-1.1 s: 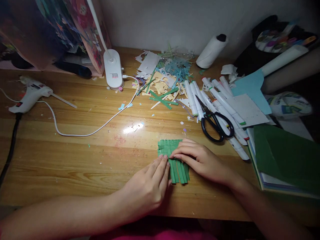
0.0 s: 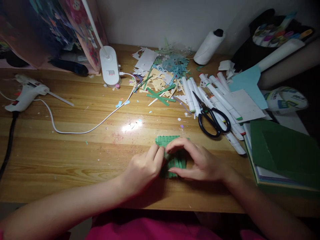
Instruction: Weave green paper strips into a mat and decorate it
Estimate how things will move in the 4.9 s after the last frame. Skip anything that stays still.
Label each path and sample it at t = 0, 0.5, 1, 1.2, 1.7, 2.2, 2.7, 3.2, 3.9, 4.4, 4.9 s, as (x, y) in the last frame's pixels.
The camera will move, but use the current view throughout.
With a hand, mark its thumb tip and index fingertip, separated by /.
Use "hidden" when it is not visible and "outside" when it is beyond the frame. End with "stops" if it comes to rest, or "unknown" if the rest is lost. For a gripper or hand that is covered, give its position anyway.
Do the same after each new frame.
green paper strip: (173, 155) (171, 154) (166, 152) (167, 154) (176, 152) (178, 154) (177, 151) (177, 151) (176, 151) (179, 151) (174, 149)
left hand: (160, 155)/(162, 155) (164, 155)/(161, 157) (162, 156)/(159, 160) (166, 158)/(161, 160) (162, 157)/(162, 156) (159, 155)/(161, 156) (162, 161)/(164, 157) (163, 168)/(167, 160) (164, 167)/(167, 158) (165, 153)/(168, 155) (168, 152)/(171, 149)
right hand: (171, 170)/(167, 152) (168, 158)/(167, 150) (167, 148)/(168, 144) (175, 138)/(168, 139) (180, 135)/(175, 138) (176, 157)/(175, 151) (177, 152)/(173, 152) (175, 154)/(173, 151) (176, 153)/(176, 154) (176, 153)/(174, 152) (175, 167)/(170, 148)

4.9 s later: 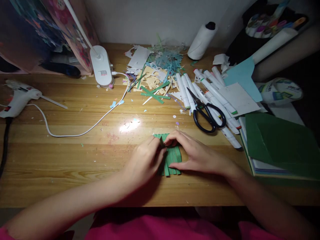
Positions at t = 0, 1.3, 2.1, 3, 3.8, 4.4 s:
green paper strip: (170, 147) (174, 148) (173, 147) (177, 148) (174, 147) (171, 148)
left hand: (163, 150)/(166, 147) (164, 153)/(166, 151) (173, 150)/(167, 151) (171, 153)/(168, 151) (171, 145)/(170, 146) (163, 169)/(172, 158)
right hand: (171, 165)/(165, 146) (177, 150)/(173, 146) (177, 166)/(172, 146) (179, 133)/(173, 131) (179, 148)/(178, 151) (180, 148)/(178, 150)

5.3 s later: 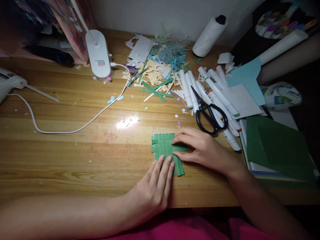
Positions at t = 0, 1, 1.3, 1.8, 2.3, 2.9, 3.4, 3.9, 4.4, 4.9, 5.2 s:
green paper strip: (169, 149) (168, 151) (166, 151) (161, 153) (160, 154) (164, 151) (165, 151) (169, 151) (171, 149) stops
left hand: (166, 186)/(174, 166) (167, 189)/(176, 169) (166, 188)/(173, 174) (169, 190)/(174, 173) (170, 191)/(177, 175) (161, 185)/(169, 164) (166, 187)/(169, 166) (164, 186)/(174, 166) (163, 185)/(174, 166) (180, 191)/(184, 166) (180, 197)/(181, 168)
right hand: (176, 151)/(174, 147) (167, 151)/(166, 149) (166, 151)/(164, 148) (163, 153)/(159, 151) (163, 152)/(155, 151) (165, 152)/(160, 150) (166, 152)/(163, 149) (173, 151)/(168, 146) (183, 149)/(175, 146) (182, 139)/(177, 141) (181, 154)/(176, 145)

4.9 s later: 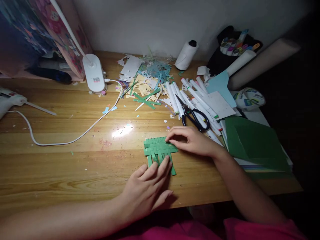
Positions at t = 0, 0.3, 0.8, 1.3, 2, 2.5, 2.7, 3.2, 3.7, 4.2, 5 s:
green woven paper mat: (159, 155) (160, 154) (159, 156) (157, 161) (160, 166) (159, 158) stops
green paper strip: (145, 101) (145, 101) (145, 101) (137, 96) (153, 149) (158, 161) (158, 160) (163, 161) (162, 160) stops
left hand: (172, 190)/(174, 166) (172, 196)/(172, 168) (155, 173)/(166, 166) (135, 96)/(138, 97) (154, 148)/(152, 150) (150, 175)/(150, 172) (149, 170)/(147, 172) (147, 157)/(146, 160) (145, 154)/(147, 157) (146, 156)/(149, 154) (145, 157)/(149, 157)
right hand: (171, 141)/(167, 143) (171, 155)/(166, 147) (167, 162)/(160, 161) (165, 162)/(159, 162) (161, 155)/(152, 151) (162, 161)/(158, 161) (161, 161)/(157, 162) (162, 164)/(158, 166) (156, 161)/(152, 162) (156, 160)/(153, 161) (157, 160)/(156, 159)

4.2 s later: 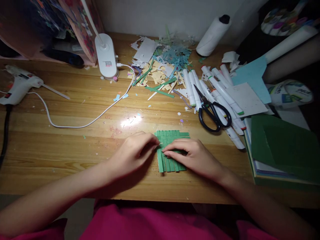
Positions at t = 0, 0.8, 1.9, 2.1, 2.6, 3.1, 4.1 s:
left hand: (156, 147)/(159, 146) (155, 148)/(160, 148) (158, 153)/(163, 152) (156, 156)/(163, 156) (166, 152)/(165, 154) (162, 152)/(163, 155) (164, 151)/(165, 153)
right hand: (166, 153)/(162, 153) (167, 153)/(166, 152) (167, 152)/(167, 154) (167, 153)/(166, 153) (172, 170)/(171, 150) (170, 159)/(169, 151) (176, 153)/(174, 151)

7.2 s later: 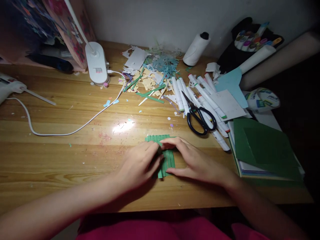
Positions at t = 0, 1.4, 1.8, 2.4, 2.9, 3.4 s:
green paper strip: (163, 149) (168, 154) (167, 152) (167, 154) stops
left hand: (161, 156)/(161, 154) (160, 155)/(158, 156) (159, 156)/(162, 155) (161, 156)/(161, 158) (162, 167)/(164, 165) (168, 161)/(164, 160)
right hand: (168, 169)/(161, 146) (170, 141)/(165, 136) (175, 156)/(170, 152) (170, 156)/(170, 156) (176, 158)/(176, 155) (176, 156)/(173, 161)

